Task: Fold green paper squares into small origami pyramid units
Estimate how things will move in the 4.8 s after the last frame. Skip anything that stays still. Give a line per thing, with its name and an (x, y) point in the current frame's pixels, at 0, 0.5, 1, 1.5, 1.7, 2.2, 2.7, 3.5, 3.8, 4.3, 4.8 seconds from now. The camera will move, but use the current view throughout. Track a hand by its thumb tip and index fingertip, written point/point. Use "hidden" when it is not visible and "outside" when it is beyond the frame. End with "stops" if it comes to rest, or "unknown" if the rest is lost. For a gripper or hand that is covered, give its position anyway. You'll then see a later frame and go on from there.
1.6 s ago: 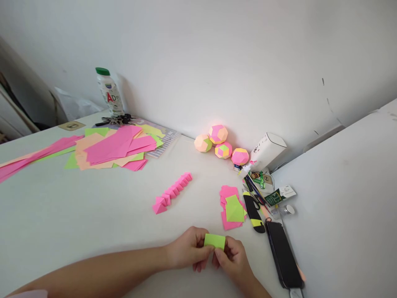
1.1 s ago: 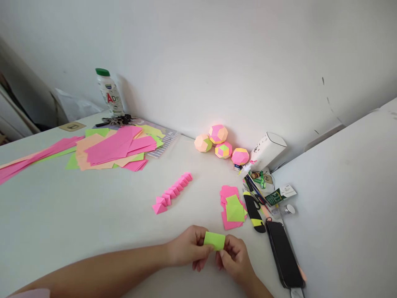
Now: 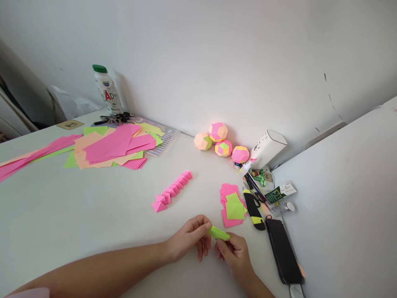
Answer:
green paper square: (220, 234) (220, 237) (219, 240) (217, 238) (220, 239) (219, 239) (214, 237) (213, 243) (212, 236) (213, 233) (216, 231)
left hand: (213, 223)/(209, 231) (214, 232)/(212, 234) (216, 234)/(212, 240) (215, 236)/(213, 238) (215, 234)/(212, 239) (216, 236)/(212, 240) (214, 242)/(212, 241) (216, 245)/(213, 237) (214, 231)/(213, 235) (213, 227)/(214, 240) (216, 242)/(212, 243)
right hand: (218, 240)/(216, 250) (218, 239)/(211, 241) (217, 241)/(210, 241) (217, 241)/(210, 240) (217, 241)/(211, 241) (216, 241)/(210, 241) (215, 239)/(212, 241) (217, 242)/(212, 237) (219, 246)/(222, 233) (216, 242)/(212, 242) (219, 239)/(218, 243)

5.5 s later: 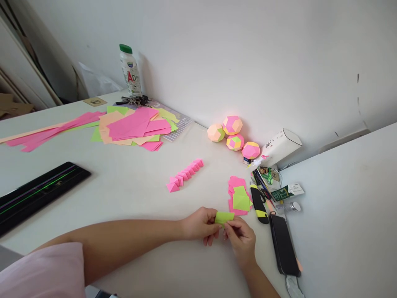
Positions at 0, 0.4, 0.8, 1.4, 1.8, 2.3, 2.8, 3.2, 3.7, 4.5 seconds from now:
green paper square: (225, 218) (224, 215) (224, 218) (223, 223) (224, 222) (225, 218) (229, 216) (230, 215) (229, 216) (226, 231)
left hand: (223, 229)/(219, 231) (227, 224)/(222, 229) (225, 226)/(219, 229) (218, 233)/(218, 232) (220, 234)/(220, 233) (221, 230)/(223, 229) (224, 223)/(219, 220) (224, 219)/(218, 218) (226, 221)/(219, 221) (226, 219)/(222, 219)
right hand: (227, 224)/(226, 227) (227, 222)/(225, 222) (227, 222)/(227, 232) (223, 228)/(221, 231) (225, 229)/(226, 231) (230, 226)/(231, 230) (234, 223)/(233, 227) (234, 222)/(233, 227) (229, 225)/(228, 218) (227, 225)/(230, 234)

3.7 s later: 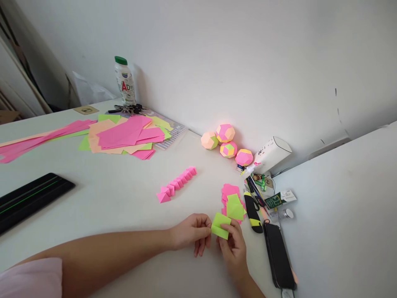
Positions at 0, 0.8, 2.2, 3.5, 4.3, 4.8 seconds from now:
green paper square: (221, 226) (217, 242) (216, 237) (214, 238) (214, 237) (214, 241)
left hand: (216, 232)/(210, 232) (217, 229)/(213, 230) (216, 236)/(221, 234) (215, 241)/(220, 233) (216, 236)/(216, 238) (215, 236)/(215, 242)
right hand: (220, 236)/(220, 228) (219, 236)/(221, 246) (219, 235)/(217, 242) (217, 237)/(219, 247) (219, 235)/(217, 234) (219, 235)/(216, 236)

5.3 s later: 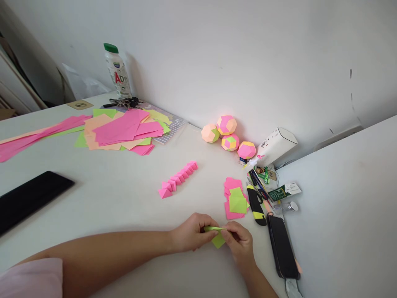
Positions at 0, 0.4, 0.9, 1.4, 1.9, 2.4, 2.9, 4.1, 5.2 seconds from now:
left hand: (217, 232)/(217, 239) (218, 229)/(217, 238) (219, 232)/(219, 231) (220, 230)/(216, 232) (220, 229)/(214, 232) (218, 228)/(212, 230) (212, 227)/(210, 225) (213, 232)/(211, 233) (215, 220)/(209, 222)
right hand: (223, 231)/(221, 235) (231, 225)/(223, 232) (226, 226)/(221, 226) (221, 231)/(217, 229) (220, 231)/(218, 235) (221, 231)/(218, 235) (222, 230)/(219, 234) (225, 233)/(225, 239) (232, 226)/(231, 233)

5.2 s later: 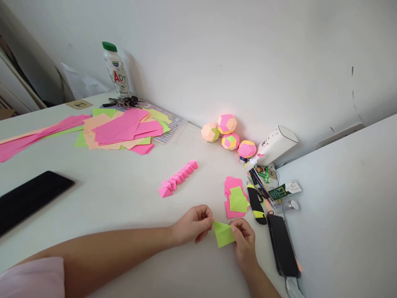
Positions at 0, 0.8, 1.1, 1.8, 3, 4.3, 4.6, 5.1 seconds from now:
green paper square: (223, 234) (221, 235) (221, 234) (218, 239) (219, 232) (217, 232) (216, 233) (215, 236)
left hand: (215, 218)/(209, 221) (217, 232)/(216, 230) (218, 222)/(214, 228) (219, 230)/(212, 236) (220, 222)/(214, 222) (219, 219)/(215, 222) (219, 217)/(214, 223) (220, 221)/(215, 223)
right hand: (233, 225)/(232, 231) (229, 224)/(228, 230) (229, 224)/(228, 230) (221, 232)/(221, 235) (225, 227)/(227, 230) (226, 226)/(223, 226) stops

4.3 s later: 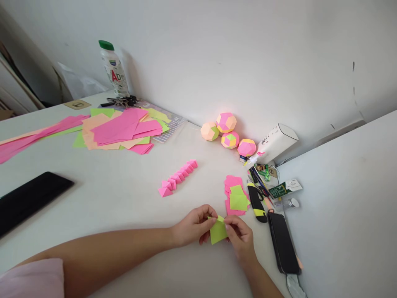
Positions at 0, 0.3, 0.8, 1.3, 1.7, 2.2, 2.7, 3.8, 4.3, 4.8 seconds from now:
left hand: (219, 218)/(215, 221) (219, 216)/(215, 222) (220, 220)/(216, 222) (220, 219)/(216, 220) (219, 218)/(215, 220) (218, 220)/(223, 218) (218, 216)/(212, 217) (221, 230)/(224, 228) (221, 228)/(226, 230) (220, 227)/(224, 233)

